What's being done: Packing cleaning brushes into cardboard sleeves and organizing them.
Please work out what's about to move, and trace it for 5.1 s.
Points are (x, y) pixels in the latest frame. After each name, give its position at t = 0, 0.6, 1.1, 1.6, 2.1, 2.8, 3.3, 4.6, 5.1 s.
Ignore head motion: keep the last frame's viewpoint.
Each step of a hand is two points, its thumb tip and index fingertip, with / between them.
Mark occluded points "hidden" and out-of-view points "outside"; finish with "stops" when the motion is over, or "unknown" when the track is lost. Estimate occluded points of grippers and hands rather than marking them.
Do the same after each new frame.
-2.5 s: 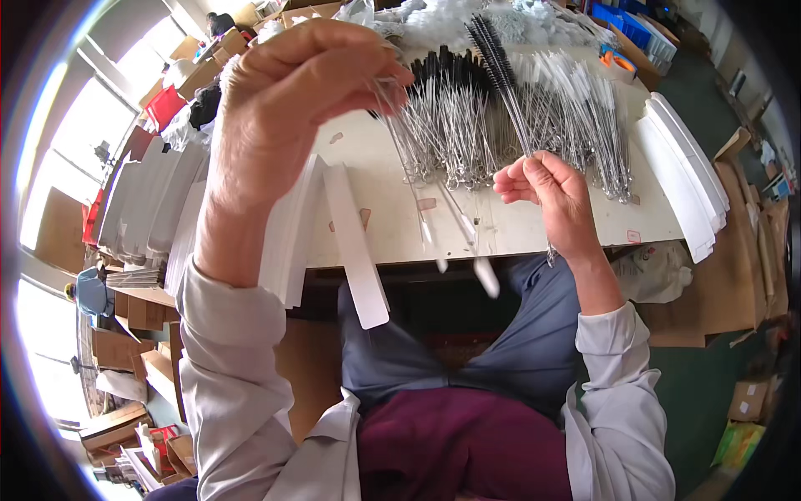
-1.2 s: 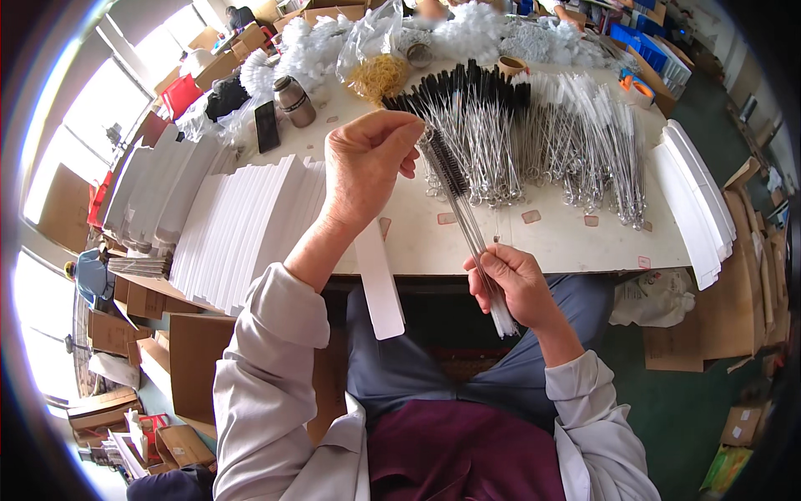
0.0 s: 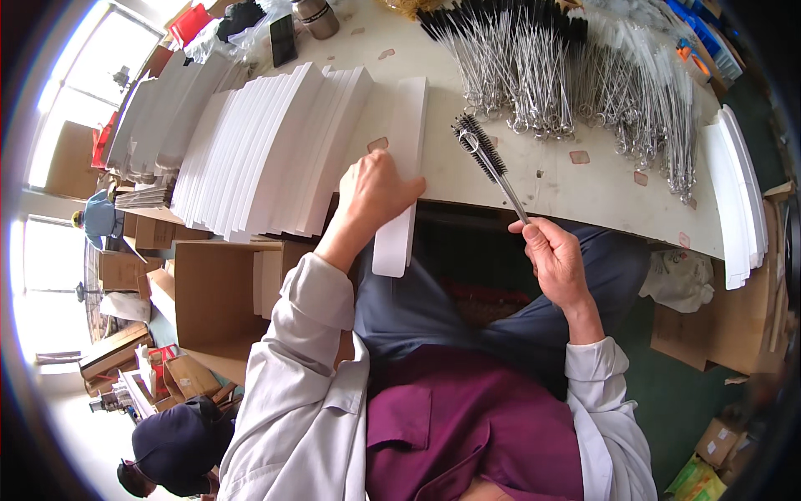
bunch of black-bristled wire brushes: (507, 190) (464, 238) (466, 249) (468, 237) (466, 213) hidden hidden (501, 269) (497, 270)
bunch of white-bristled wire brushes: (513, 203) (474, 250) (478, 262) (483, 255) (485, 233) hidden hidden hidden hidden
long white cardboard sleeve: (403, 173) (410, 145) (370, 132) (364, 136) (363, 132) (409, 147) (451, 232) (418, 288) (415, 294)
left hand: (418, 174)/(383, 162) (404, 128)/(425, 140) (373, 108)/(389, 103) (378, 121)/(405, 125) (388, 126)/(409, 134) (447, 157)/(473, 163) (505, 290)/(534, 230) (465, 288)/(458, 263) (465, 294)/(458, 268)
right hand: (525, 226)/(512, 231) (496, 275)/(489, 278) (508, 293)/(499, 303) (505, 275)/(496, 292) (514, 253)/(514, 257) (471, 220)/(492, 188) (544, 285)/(558, 262) (508, 251)/(506, 254) (509, 245)/(511, 247)

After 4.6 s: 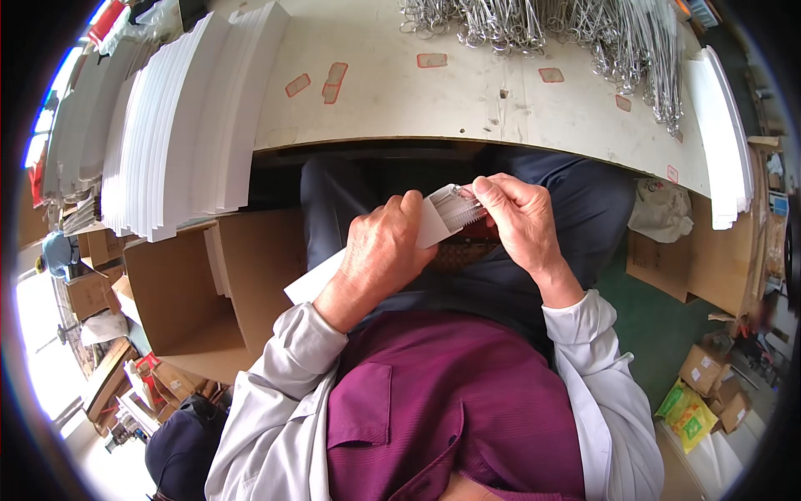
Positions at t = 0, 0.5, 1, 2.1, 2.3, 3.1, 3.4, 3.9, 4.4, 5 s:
bunch of black-bristled wire brushes: (466, 210) (461, 212) (451, 217) hidden hidden hidden hidden hidden hidden hidden
long white cardboard sleeve: (369, 247) (368, 253) (372, 256) (417, 226) (421, 227) (422, 229) stops
left hand: (425, 236)/(414, 208) (427, 241)/(415, 213) (431, 246)/(415, 219) (432, 241)/(406, 212) (438, 244)/(414, 207) (432, 241)/(411, 206) (440, 240)/(416, 193) (443, 248)/(428, 196) (441, 241)/(416, 198) (440, 244)/(420, 204)
right hand: (473, 189)/(470, 192) (473, 181)/(475, 183) (457, 202)/(460, 200) (443, 237)/(450, 199) (447, 233)/(453, 201) (447, 240)/(447, 218) (454, 230)/(440, 218) (452, 217)/(448, 211) (434, 224)/(432, 211) (439, 213)/(444, 222)

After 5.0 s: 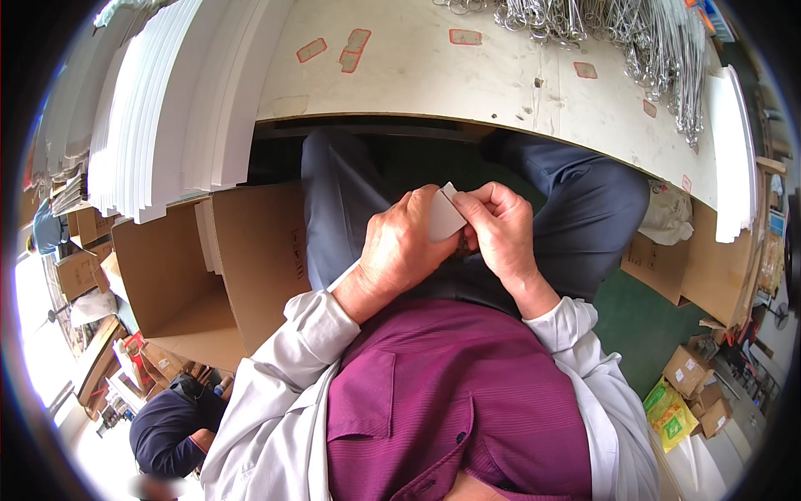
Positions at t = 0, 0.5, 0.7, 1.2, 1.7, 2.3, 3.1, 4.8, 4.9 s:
long white cardboard sleeve: (438, 219) (435, 214) (432, 211) (409, 232) (268, 145) (86, 122) hidden hidden hidden
long white cardboard sleeve: hidden hidden hidden hidden hidden hidden hidden (665, 72) (647, 77)
left hand: (452, 231)/(434, 187) (448, 225)/(429, 183) (443, 222)/(426, 181) (429, 236)/(414, 198) (271, 166)/(250, 144) (87, 124)/(79, 123) (105, 116)/(101, 116) (420, 88)/(429, 66) (441, 99)/(454, 78)
right hand: (456, 199)/(459, 208) (446, 212)/(447, 189) (435, 221)/(440, 184) (471, 187)/(468, 163) (529, 117)/(528, 105) (541, 100)/(539, 94) (529, 101)/(527, 97) (681, 191)/(701, 173) (668, 192)/(695, 169)

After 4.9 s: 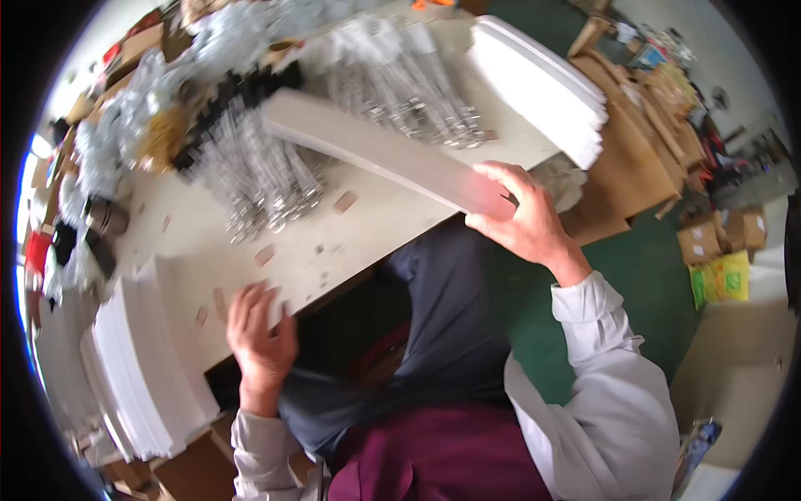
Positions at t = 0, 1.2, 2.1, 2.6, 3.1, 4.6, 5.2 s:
long white cardboard sleeve: (388, 153) (291, 317) (298, 316) (300, 319) (313, 306) (310, 282) (316, 350)
left hand: (280, 306)/(273, 291) (341, 301)/(331, 258) (343, 310)/(335, 273) (352, 304)/(341, 272) (337, 317)/(316, 279) (270, 330)/(231, 300) (333, 361)/(305, 326)
right hand: (480, 211)/(487, 165) (384, 278)/(390, 245) (396, 263)/(389, 280) (376, 302)/(352, 263) (377, 297)/(349, 256) (386, 265)/(372, 211) (364, 310)/(335, 295)

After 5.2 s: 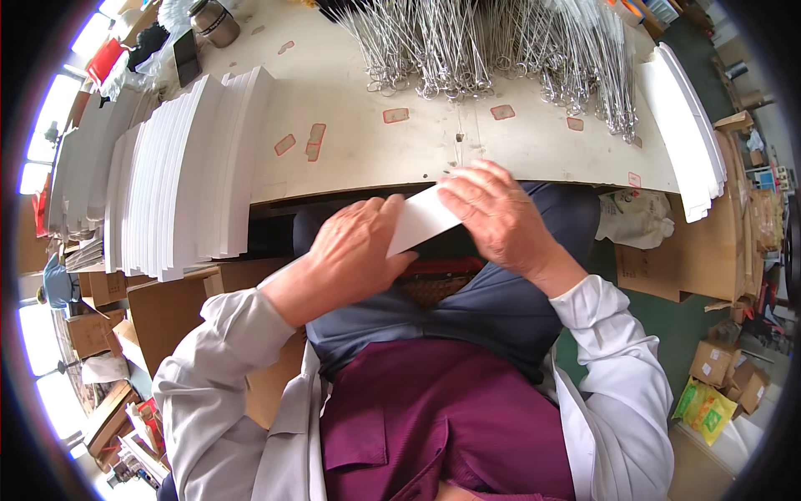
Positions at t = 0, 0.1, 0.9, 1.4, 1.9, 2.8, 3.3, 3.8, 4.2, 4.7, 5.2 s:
long white cardboard sleeve: (394, 234) (406, 232) (401, 236) (401, 237) (404, 247) (401, 261) (405, 264) (407, 265) (408, 264) (400, 256) (397, 248)
left hand: (404, 253)/(394, 205) (419, 249)/(409, 204) (419, 267)/(394, 237) (419, 267)/(396, 243) (432, 269)/(416, 221) (437, 278)/(416, 235) (439, 278)/(414, 242) (438, 283)/(415, 255) (438, 283)/(415, 253) (429, 276)/(411, 246) (432, 273)/(411, 230)
right hand: (466, 218)/(448, 189) (447, 226)/(429, 198) (440, 252)/(449, 225) (445, 249)/(452, 223) (436, 251)/(438, 252) (429, 263)/(427, 246) (425, 253)/(429, 251) (434, 247)/(437, 255) (434, 246)/(437, 256) (421, 271)/(424, 240) (430, 246)/(429, 224)

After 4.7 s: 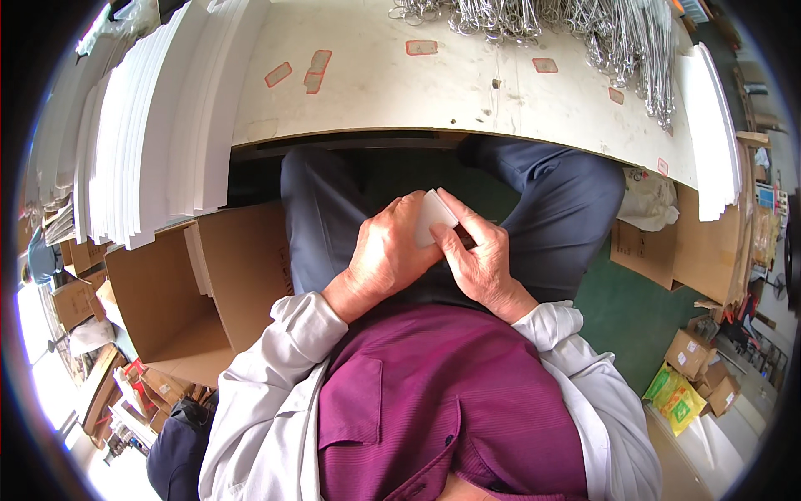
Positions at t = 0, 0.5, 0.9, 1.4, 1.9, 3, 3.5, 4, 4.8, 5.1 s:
long white cardboard sleeve: (431, 219) (432, 211) (278, 145) (275, 20) stops
bunch of black-bristled wire brushes: hidden hidden hidden hidden outside outside hidden hidden (610, 46) (649, 91)
left hand: (440, 234)/(423, 197) (445, 231)/(426, 180) (337, 112)/(292, 84) (399, 1)/(370, 0) (459, 3)/(448, 2) outside unknown
right hand: (433, 228)/(440, 193) (449, 201)/(449, 176) (520, 90)/(523, 82) (521, 88)/(521, 84) (517, 91)/(517, 88) (513, 86)/(517, 80) (390, 13)/outside outside/(355, 4) (615, 36)/(563, 16) (643, 88)/(618, 74)

